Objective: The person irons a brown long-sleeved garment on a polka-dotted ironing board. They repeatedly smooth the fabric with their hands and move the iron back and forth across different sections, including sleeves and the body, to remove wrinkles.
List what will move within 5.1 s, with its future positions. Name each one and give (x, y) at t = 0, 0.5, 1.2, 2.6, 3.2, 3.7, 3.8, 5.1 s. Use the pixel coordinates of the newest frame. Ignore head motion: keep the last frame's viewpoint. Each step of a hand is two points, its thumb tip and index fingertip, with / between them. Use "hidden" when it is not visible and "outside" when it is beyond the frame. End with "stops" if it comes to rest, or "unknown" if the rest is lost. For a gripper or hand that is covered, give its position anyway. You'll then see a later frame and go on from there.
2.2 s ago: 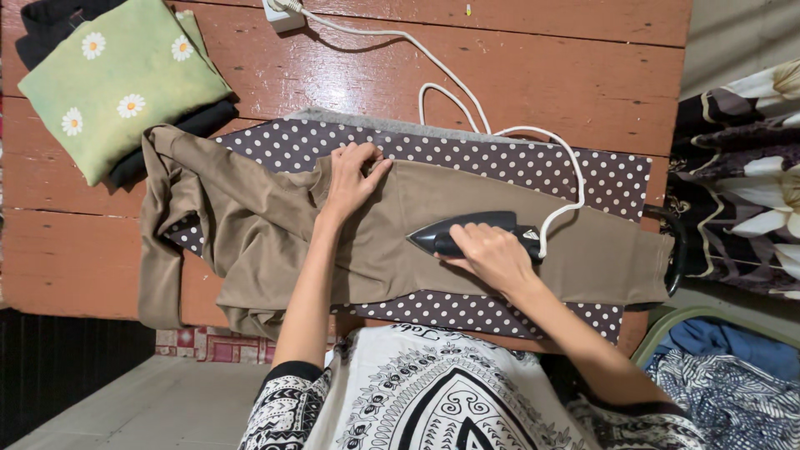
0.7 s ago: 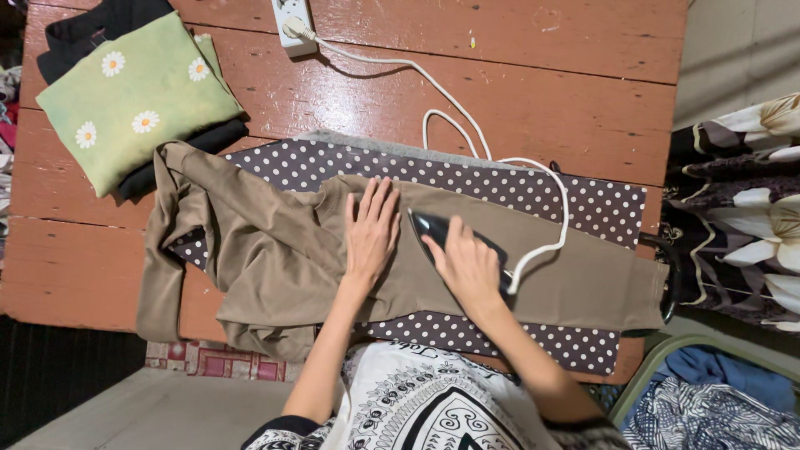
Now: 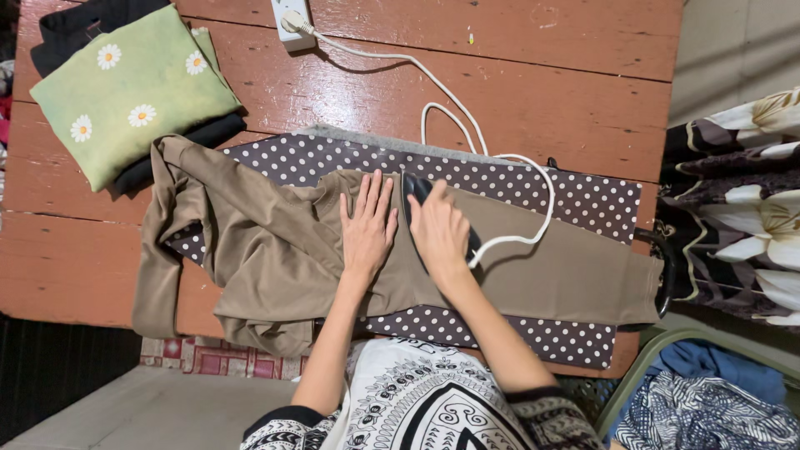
black electric iron with white cord: (438, 221) (504, 228) (425, 255) (567, 253) (601, 252) (679, 184) (691, 164) (657, 193)
brown long-sleeved garment: (335, 247) (334, 246) (286, 236) (295, 229) (295, 229) (295, 229) (295, 229) (311, 242)
left hand: (395, 210)/(389, 178) (393, 210)/(388, 178) (289, 204)/(275, 171) (397, 226)/(384, 192) (396, 225)/(385, 192) (396, 222)/(385, 189) (396, 222)/(385, 188) (291, 187)/(290, 187)
right hand: (410, 196)/(437, 196) (491, 199)/(522, 199) (391, 247)/(413, 238) (552, 227)/(583, 224) (579, 234)/(606, 235) (650, 177)/(668, 160) (694, 159)/(688, 168) (560, 238)/(571, 217)

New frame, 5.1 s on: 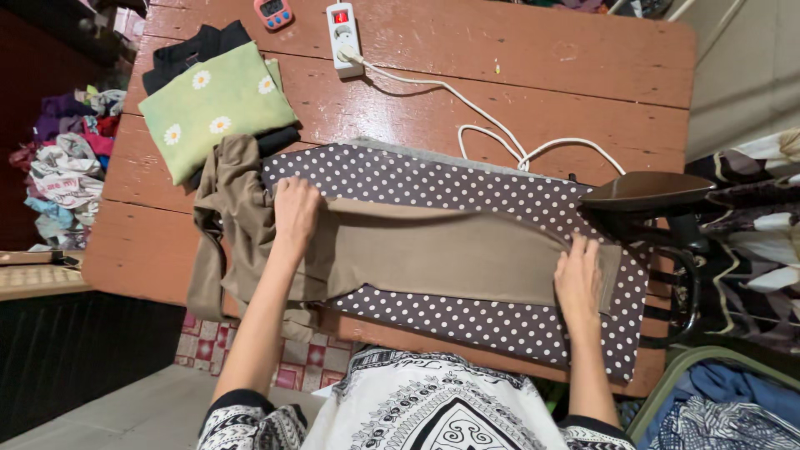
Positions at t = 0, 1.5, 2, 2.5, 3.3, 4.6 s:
black electric iron with white cord: (650, 204) (650, 204) (650, 204) (613, 195) (577, 269) (568, 288)
brown long-sleeved garment: (328, 244) (343, 215) (351, 211) stops
left hand: (315, 196)/(314, 196) (281, 254)/(271, 242) (451, 265)/(451, 228) (443, 257)/(445, 226) (445, 245)/(444, 212) (440, 244)/(437, 214)
right hand: (563, 255)/(575, 236) (575, 320)/(577, 306) (565, 273)/(591, 255) (606, 221)/(621, 208) (553, 297)/(575, 283) (526, 310)/(559, 298)

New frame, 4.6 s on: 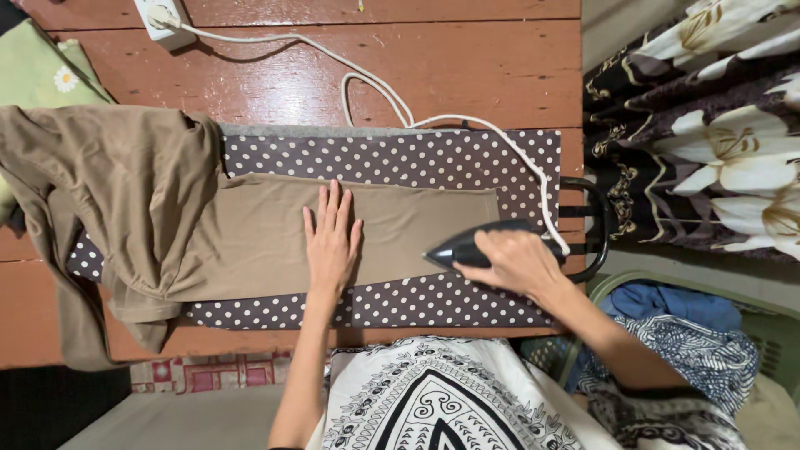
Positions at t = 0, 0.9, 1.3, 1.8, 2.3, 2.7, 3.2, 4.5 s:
black electric iron with white cord: (488, 246) (494, 192) (514, 197) (432, 228) (436, 216) (438, 202) (423, 189) (429, 253)
left hand: (359, 222)/(347, 190) (353, 222)/(341, 189) (352, 226)/(340, 192) (336, 226)/(325, 196) (334, 226)/(320, 196) (407, 259)/(408, 238) (424, 282)/(430, 260) (302, 222)/(290, 194)
right hand: (459, 273)/(488, 253) (463, 196)/(501, 187) (485, 194)/(524, 185) (408, 257)/(429, 231) (400, 235)/(432, 216) (405, 199)/(440, 190) (393, 188)/(429, 178) (404, 281)/(428, 262)

